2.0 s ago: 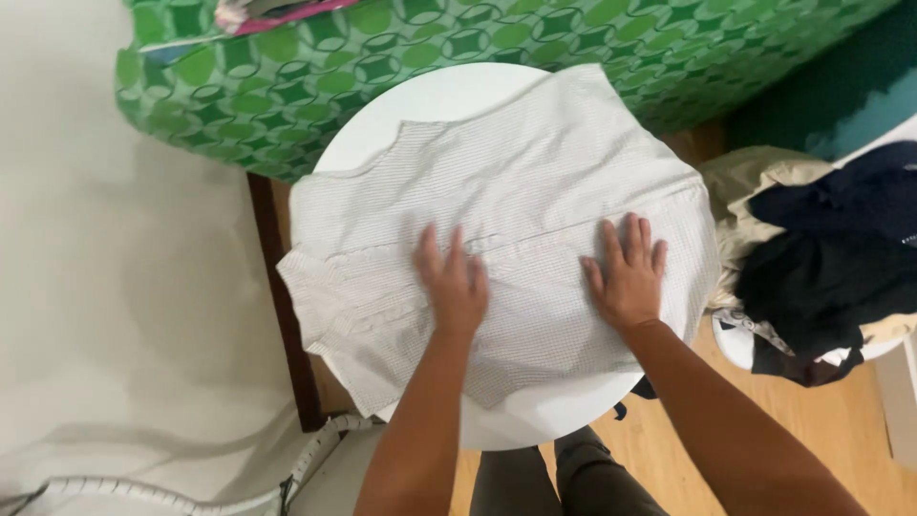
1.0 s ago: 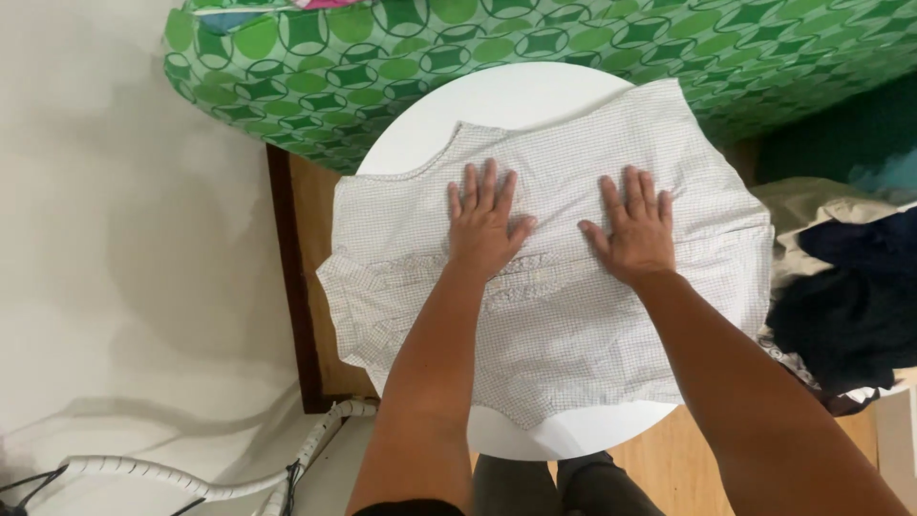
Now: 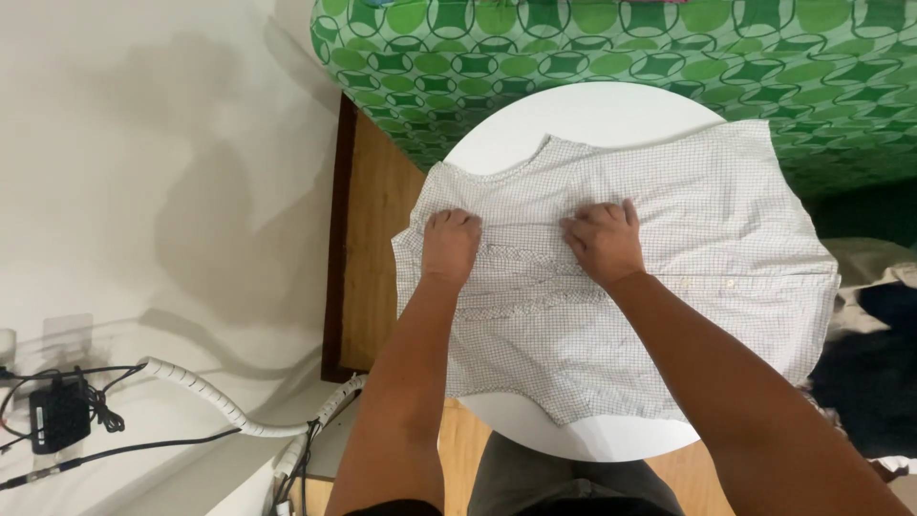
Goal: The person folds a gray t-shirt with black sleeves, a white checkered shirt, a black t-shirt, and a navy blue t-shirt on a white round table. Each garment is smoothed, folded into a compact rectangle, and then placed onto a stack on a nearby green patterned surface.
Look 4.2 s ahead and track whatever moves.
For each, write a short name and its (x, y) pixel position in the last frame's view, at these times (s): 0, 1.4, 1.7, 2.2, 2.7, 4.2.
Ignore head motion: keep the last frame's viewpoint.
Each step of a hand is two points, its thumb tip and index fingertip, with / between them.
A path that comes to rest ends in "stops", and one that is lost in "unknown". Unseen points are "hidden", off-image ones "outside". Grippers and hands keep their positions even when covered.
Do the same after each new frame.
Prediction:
white checkered sleeveless shirt: (609, 275) (566, 253) (584, 148) (595, 239) (631, 262) (619, 278)
left hand: (474, 228)/(475, 224) (332, 160)/(326, 159) (326, 218)/(314, 212) (470, 357)/(464, 342) (661, 346)/(668, 331) (484, 267)/(481, 243)
right hand: (567, 238)/(567, 226) (738, 204)/(737, 177) (896, 158)/(870, 146) (789, 297)/(776, 283) (708, 331)/(709, 325) (587, 232)/(577, 214)

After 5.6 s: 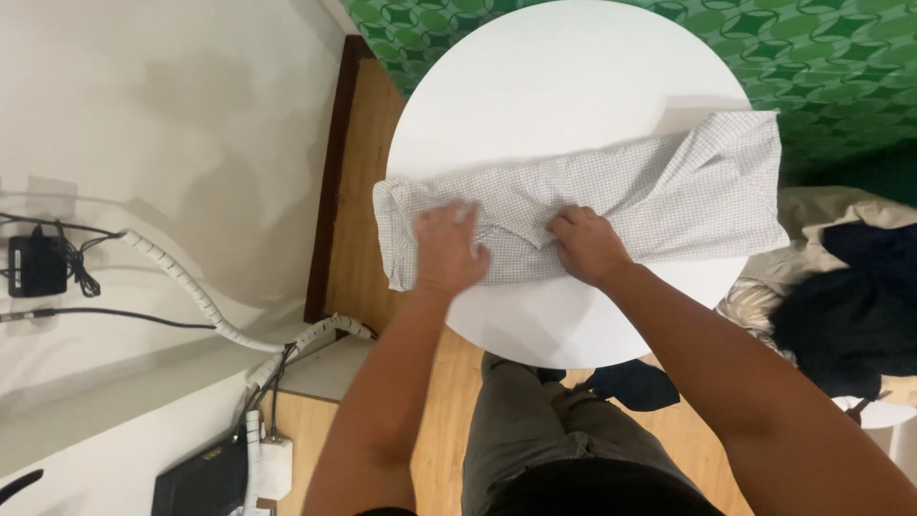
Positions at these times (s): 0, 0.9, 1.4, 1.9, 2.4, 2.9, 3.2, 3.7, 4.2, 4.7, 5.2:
white checkered sleeveless shirt: (580, 198) (587, 223) (593, 229) (588, 238) (595, 241) (588, 227) (595, 214) (592, 197) (587, 193) (580, 197) (585, 210)
left hand: (478, 246)/(478, 207) (581, 251)/(584, 245) (570, 239)/(569, 208) (500, 210)/(445, 179) (561, 227)/(529, 192) (597, 226)/(561, 181) (602, 210)/(575, 159) (646, 241)/(652, 227) (587, 262)/(606, 255) (566, 269)/(561, 264) (551, 299)/(545, 288)
right hand: (563, 245)/(551, 229) (767, 228)/(762, 218) (580, 222)/(574, 198) (620, 202)/(665, 172) (668, 204)/(712, 179) (751, 228)/(758, 241) (745, 246)/(755, 257) (711, 335)/(702, 335) (666, 224)/(649, 227) (655, 269)/(677, 249) (661, 304)/(670, 284)

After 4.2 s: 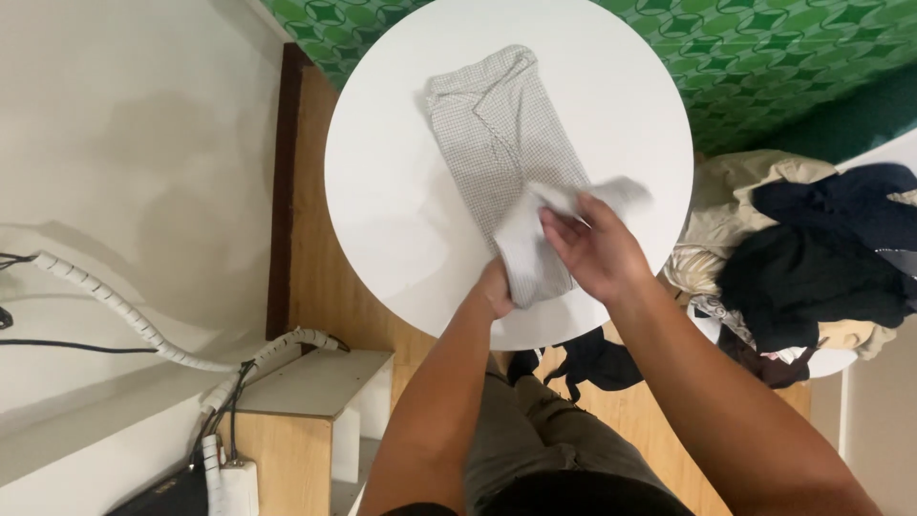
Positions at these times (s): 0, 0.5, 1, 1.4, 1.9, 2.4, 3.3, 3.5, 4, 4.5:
white checkered sleeveless shirt: (516, 179) (513, 184) (518, 196) (524, 211) (515, 213) (516, 208) (519, 216) (520, 219) (524, 196) (507, 195)
left hand: (525, 248)/(546, 241) (507, 258)/(504, 254) (492, 289)/(489, 279) (494, 308)/(483, 291) (521, 276)/(512, 244) (528, 259)/(505, 217) (504, 236)/(487, 206) (470, 159)/(445, 140) (460, 116)/(455, 116) (445, 205)/(445, 188)
right hand: (589, 202)/(575, 206) (591, 250)/(611, 228) (599, 284)/(606, 262) (604, 307)/(604, 285) (564, 271)/(558, 239) (526, 248)/(530, 212) (551, 220)/(558, 191) (556, 146)/(570, 137) (572, 96)/(581, 102) (584, 191)/(586, 170)

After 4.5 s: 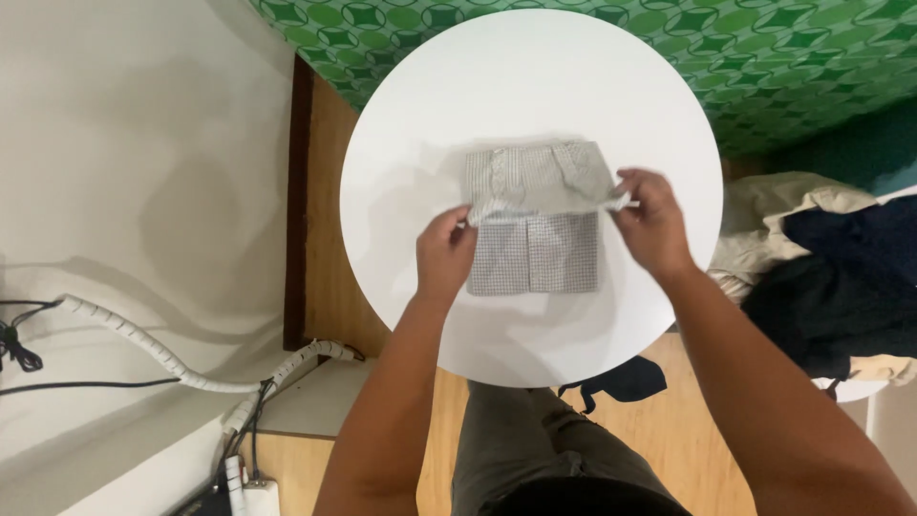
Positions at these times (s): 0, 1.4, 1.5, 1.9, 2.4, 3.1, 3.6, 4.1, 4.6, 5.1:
white checkered sleeveless shirt: (536, 215) (523, 238) (522, 241) (512, 237) (525, 202) outside outside outside outside outside
left hand: (472, 225)/(472, 208) (502, 225)/(526, 210) (503, 228)/(525, 210) (465, 258)/(432, 235) (471, 228)/(451, 192) outside outside outside (613, 149)/(649, 98) (717, 444)/(765, 426)
right hand: (615, 211)/(618, 191) (542, 299)/(554, 251) (545, 289)/(556, 259) (561, 258)/(583, 257) (595, 220)/(583, 193) outside unknown

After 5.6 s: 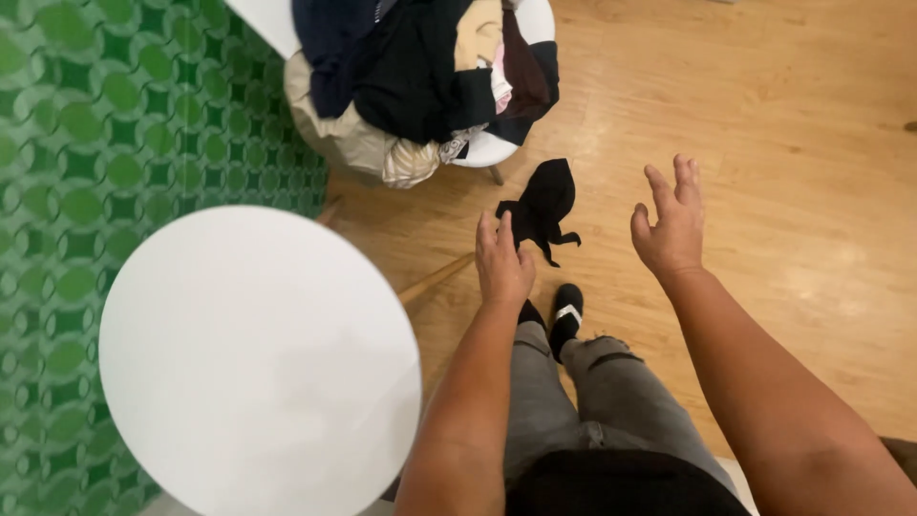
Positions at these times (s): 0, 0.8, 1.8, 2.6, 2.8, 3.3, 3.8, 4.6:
black top: (542, 205) (542, 205) (502, 235) (219, 253) (15, 334) (5, 477) (0, 499) outside
left hand: (521, 250)/(506, 213) (519, 209)/(502, 188) (500, 223)/(494, 216) (192, 407)/(183, 381) outside outside outside outside
right hand: (640, 208)/(646, 171) (539, 212)/(533, 182) (517, 207)/(508, 199) outside unknown

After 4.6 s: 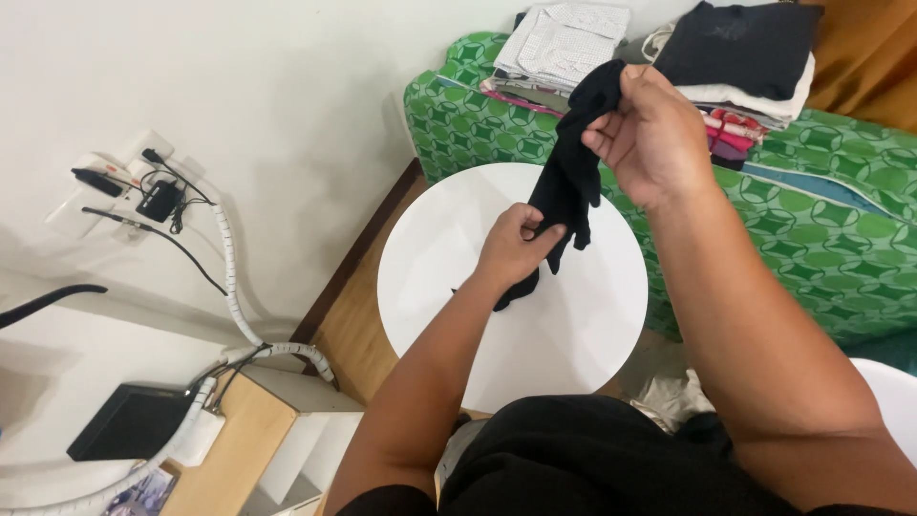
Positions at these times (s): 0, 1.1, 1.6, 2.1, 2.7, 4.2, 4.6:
black top: (566, 186) (430, 161) (408, 143) (439, 190) (477, 273) (471, 253) (496, 264)
left hand: (561, 232)/(539, 225) (311, 136)/(315, 126) (289, 160)/(292, 139) (358, 247)/(362, 224) (429, 383)/(432, 367) (464, 282)/(434, 256) (496, 283)/(476, 250)
right hand: (629, 71)/(613, 85) (612, 59)/(614, 49) unknown

